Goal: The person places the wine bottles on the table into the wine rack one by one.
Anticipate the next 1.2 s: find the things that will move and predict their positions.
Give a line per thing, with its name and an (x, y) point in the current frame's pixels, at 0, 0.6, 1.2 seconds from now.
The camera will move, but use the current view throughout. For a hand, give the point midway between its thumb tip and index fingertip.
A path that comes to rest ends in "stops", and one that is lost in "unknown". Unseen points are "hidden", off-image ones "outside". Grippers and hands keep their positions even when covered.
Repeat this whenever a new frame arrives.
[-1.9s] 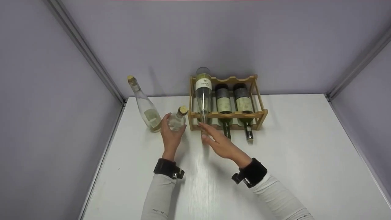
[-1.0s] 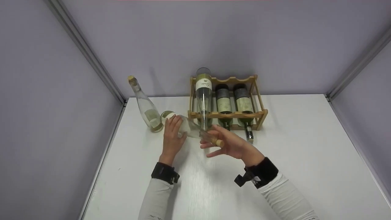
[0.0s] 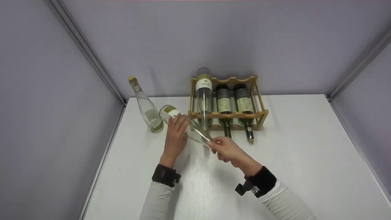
clear glass wine bottle with cork: (185, 124) (189, 117) (196, 111)
left hand: (185, 126) (182, 123) (193, 122)
right hand: (207, 145) (211, 142) (217, 139)

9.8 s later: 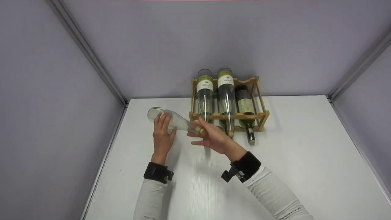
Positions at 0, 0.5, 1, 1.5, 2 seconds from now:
clear glass wine bottle with cork: (173, 120) (174, 119) (174, 116) (186, 106) (198, 100)
left hand: (172, 122) (177, 122) (179, 121) (188, 121) (199, 122)
right hand: (193, 121) (193, 132) (196, 131) (206, 125) (216, 122)

